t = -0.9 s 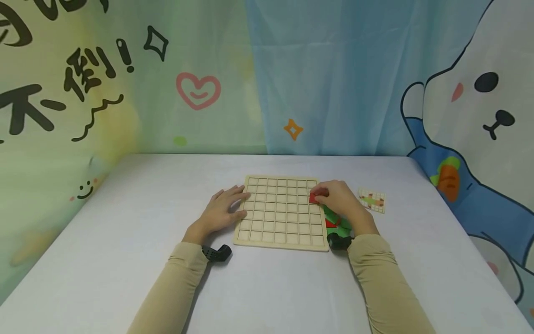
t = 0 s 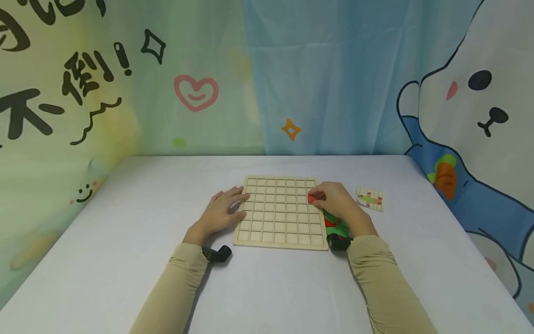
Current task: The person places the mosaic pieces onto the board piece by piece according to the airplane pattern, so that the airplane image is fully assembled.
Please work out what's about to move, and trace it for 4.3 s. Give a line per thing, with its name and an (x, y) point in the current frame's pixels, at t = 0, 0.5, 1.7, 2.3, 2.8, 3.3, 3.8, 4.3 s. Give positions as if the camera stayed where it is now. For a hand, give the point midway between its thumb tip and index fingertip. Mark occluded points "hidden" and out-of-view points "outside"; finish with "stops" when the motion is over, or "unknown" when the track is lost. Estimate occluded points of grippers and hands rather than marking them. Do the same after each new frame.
right hand: (316, 198) (316, 198) (322, 193) (343, 204) (345, 207) (347, 207) (347, 207) (339, 207)

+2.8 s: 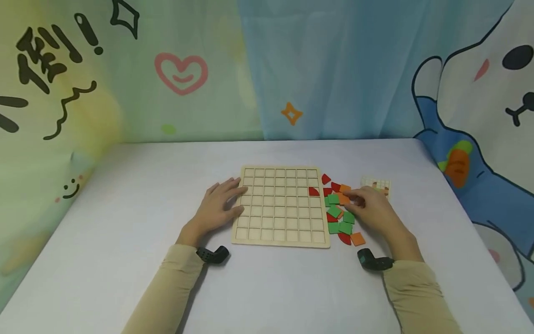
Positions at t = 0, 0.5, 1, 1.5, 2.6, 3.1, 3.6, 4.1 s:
orange square tile: (343, 199) (344, 200) (344, 201) (338, 201) (323, 199) (320, 196) (317, 202) (317, 204)
right hand: (349, 201) (351, 200) (350, 201) (342, 201) (328, 200) (326, 196) (323, 201) (323, 202)

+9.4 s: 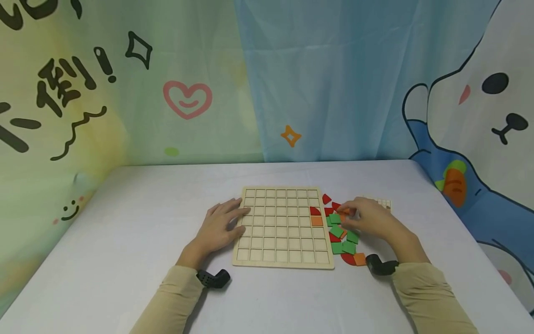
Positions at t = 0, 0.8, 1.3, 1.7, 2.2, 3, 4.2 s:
red quarter-circle tile: (334, 238) (334, 238) (334, 238) (334, 236) (336, 239) (333, 226) (321, 231)
right hand: (343, 217) (340, 227) (336, 236) (338, 236) (339, 240) (335, 226) (324, 230)

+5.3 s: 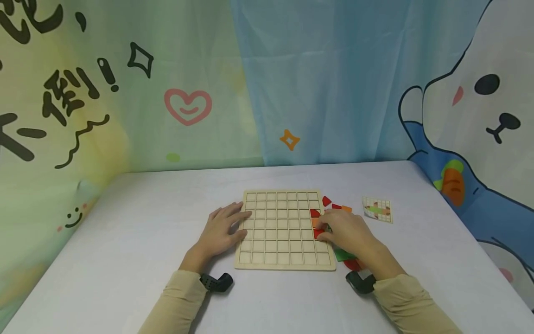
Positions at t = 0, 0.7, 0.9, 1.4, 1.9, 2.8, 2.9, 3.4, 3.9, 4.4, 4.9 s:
right hand: (322, 233) (321, 234) (320, 233) (322, 233) (326, 233) (354, 215) (354, 213) (354, 213) (347, 219) (353, 213) (356, 214)

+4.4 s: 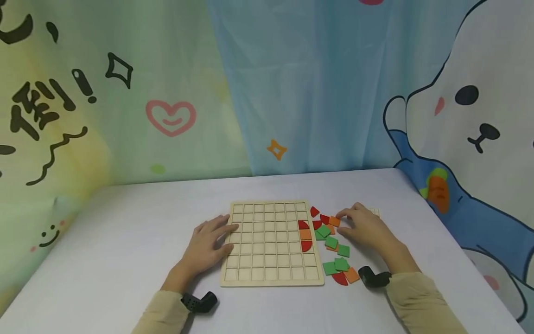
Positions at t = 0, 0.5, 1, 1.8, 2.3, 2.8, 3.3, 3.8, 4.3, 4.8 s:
orange square tile: (335, 222) (334, 221) (334, 221) (336, 219) (333, 221) (331, 220) (318, 223) (301, 237) (296, 242) (295, 244)
right hand: (341, 223) (344, 223) (343, 221) (344, 219) (342, 221) (340, 219) (328, 222) (310, 235) (305, 241) (304, 243)

